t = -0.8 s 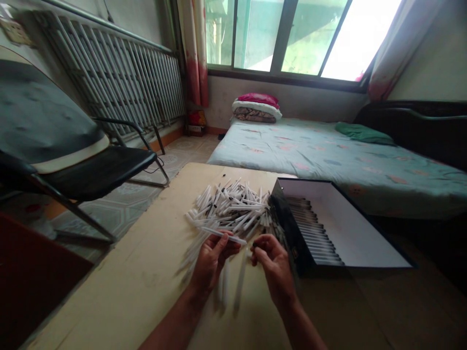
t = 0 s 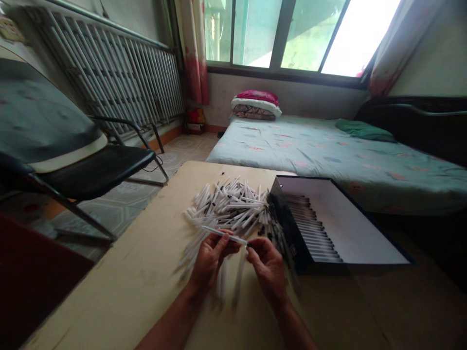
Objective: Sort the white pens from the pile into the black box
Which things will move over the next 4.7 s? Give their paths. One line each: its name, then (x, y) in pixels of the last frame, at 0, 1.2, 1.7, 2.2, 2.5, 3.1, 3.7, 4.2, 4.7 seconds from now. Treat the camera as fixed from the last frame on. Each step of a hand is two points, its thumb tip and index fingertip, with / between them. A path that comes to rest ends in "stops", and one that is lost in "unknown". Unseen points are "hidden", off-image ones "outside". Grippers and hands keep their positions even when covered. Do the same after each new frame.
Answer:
white pen: (225, 235) (228, 237) (228, 237) (227, 236) (228, 237) (228, 237) (239, 233) (283, 230) (276, 231)
left hand: (230, 236)/(231, 234) (234, 239)/(234, 237) (233, 239)/(234, 236) (232, 238)/(233, 237) (233, 238)/(233, 236) (233, 238)/(233, 236) (240, 244)/(239, 236) (260, 225)/(262, 222) (260, 222)/(262, 220)
right hand: (248, 248)/(249, 247) (251, 247)/(249, 257) (252, 248)/(248, 258) (250, 248)/(247, 250) (251, 248)/(247, 253) (250, 250)/(247, 255) (253, 250)/(246, 242) (279, 243)/(274, 238) (278, 244)/(270, 241)

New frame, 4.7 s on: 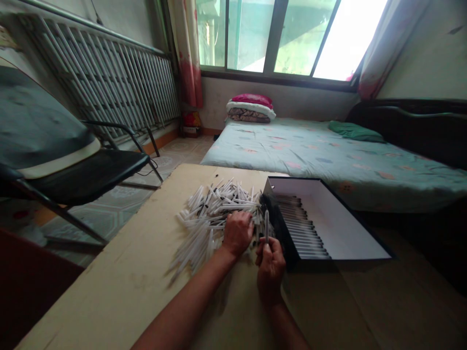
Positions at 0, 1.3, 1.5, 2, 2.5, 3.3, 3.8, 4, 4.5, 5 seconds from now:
white pen: (266, 231) (222, 247) (222, 249) (222, 249) (255, 222) (286, 196) hidden hidden hidden hidden
white pen: hidden hidden hidden hidden (232, 244) (232, 244) (232, 244) (232, 244) (234, 232) (205, 237)
left hand: (251, 223)/(254, 221) (212, 235)/(214, 235) (214, 235)/(215, 236) (216, 236)/(218, 236) (203, 234)/(202, 223) (201, 234)/(201, 226) (206, 238)/(208, 229) (210, 240)/(212, 232) (220, 245)/(223, 238) (208, 233)/(209, 238)
right hand: (267, 244)/(260, 241) (230, 262)/(225, 263) (230, 262)/(226, 268) (229, 257)/(222, 271) unknown

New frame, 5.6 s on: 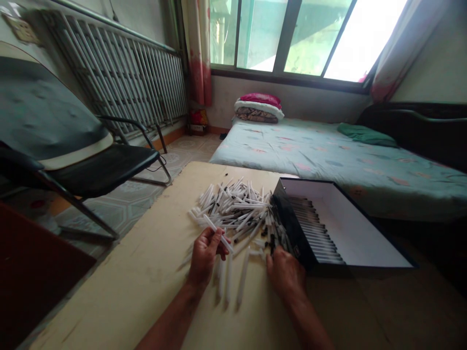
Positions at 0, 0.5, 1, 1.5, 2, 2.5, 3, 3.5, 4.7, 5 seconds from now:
white pen: (218, 234) (217, 233) (211, 228) (216, 230) (225, 237) (217, 230) (222, 234) (226, 236) (230, 240) (231, 241)
thin pen ink refill: hidden (271, 256) (254, 246) (248, 251) (252, 253) hidden hidden hidden hidden hidden
left hand: (223, 231)/(222, 235) (221, 229)/(221, 234) (214, 226)/(215, 228) (219, 229)/(219, 230) (232, 239)/(232, 239) (217, 231)/(218, 230) (226, 234)/(227, 233) (231, 238)/(232, 235) (234, 241)/(236, 239) (235, 243)/(237, 240)
right hand: (271, 256)/(273, 261) (272, 257)/(272, 264) (268, 260)/(263, 259) (263, 263)/(259, 264) (265, 259)/(262, 258) (276, 248)/(274, 247) (270, 250)/(264, 249) (259, 250)/(258, 246) (255, 251)/(252, 252) (258, 251)/(253, 260)

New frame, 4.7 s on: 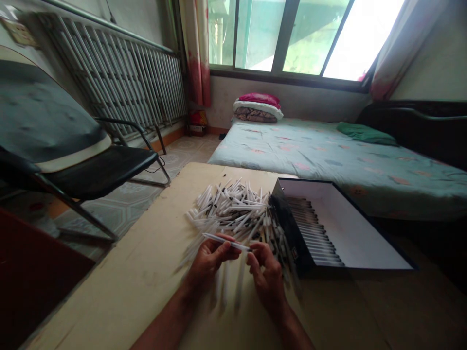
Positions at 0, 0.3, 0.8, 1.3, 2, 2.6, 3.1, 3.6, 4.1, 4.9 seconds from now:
white pen: (227, 242) (228, 243) (227, 242) (228, 243) (228, 242) (230, 247) (280, 237) (274, 238) (240, 252) (234, 252)
left hand: (231, 244)/(233, 241) (232, 245)/(234, 242) (232, 244)/(233, 242) (233, 246)/(234, 243) (232, 245)/(233, 242) (240, 253)/(241, 248) (245, 261)/(247, 260) (250, 251)/(255, 250) (221, 237)/(219, 233) (225, 238)/(228, 240)
right hand: (253, 254)/(250, 254) (255, 253)/(251, 263) (251, 255)/(248, 258) (253, 254)/(249, 265) (251, 255)/(248, 257) (248, 259)/(241, 253) (280, 249)/(273, 245) (277, 252)/(271, 244) (248, 264)/(245, 266) (243, 267)/(238, 268)

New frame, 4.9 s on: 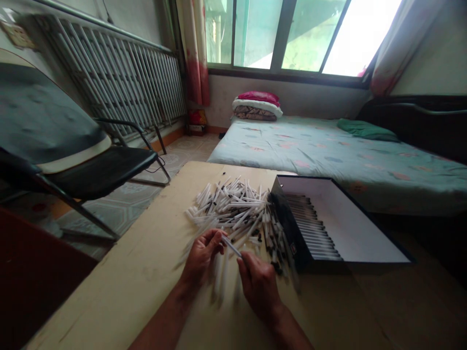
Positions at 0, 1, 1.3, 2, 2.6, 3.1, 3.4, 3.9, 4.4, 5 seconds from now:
white pen: (233, 248) (229, 245) (258, 224) (298, 196) hidden hidden hidden hidden hidden hidden
white pen: (237, 282) (237, 282) (237, 282) (237, 282) (237, 282) (239, 270) (244, 253) (225, 241) (216, 236) (208, 233)
left hand: (224, 234)/(226, 237) (222, 233)/(226, 232) (217, 237)/(219, 227) (216, 236)/(220, 231) (217, 237)/(220, 231) (220, 239)/(223, 232) (233, 248)/(235, 240) (232, 241)/(233, 237) (223, 233)/(223, 232) (215, 230)/(216, 233)

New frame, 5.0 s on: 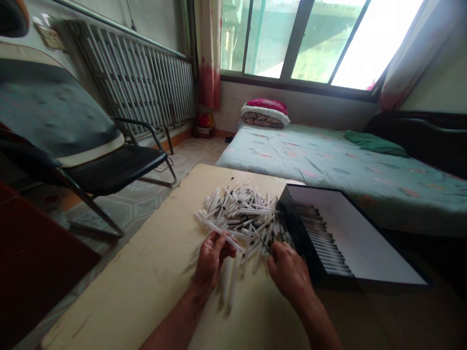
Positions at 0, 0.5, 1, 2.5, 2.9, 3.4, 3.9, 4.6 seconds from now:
white pen: (225, 237) (225, 235) (231, 239) (226, 236) (230, 238) (232, 239) (236, 241) (236, 242)
thin pen ink refill: (263, 243) (286, 255) (274, 255) hidden hidden hidden hidden hidden
small black pen end plug: hidden hidden hidden (252, 236) (254, 248) (252, 248) hidden hidden
left hand: (228, 234)/(227, 237) (229, 235)/(226, 235) (232, 237)/(229, 236) (228, 235)/(226, 234) (232, 238)/(228, 236) (235, 239)/(231, 237) (238, 242)/(234, 239) (238, 242)/(234, 240)
right hand: (272, 254)/(271, 258) (264, 252)/(267, 250) (254, 252)/(254, 249) (252, 239)/(253, 239) (256, 251)/(255, 247) (254, 252)/(254, 248) (259, 250)/(256, 262) (256, 253)/(253, 263)

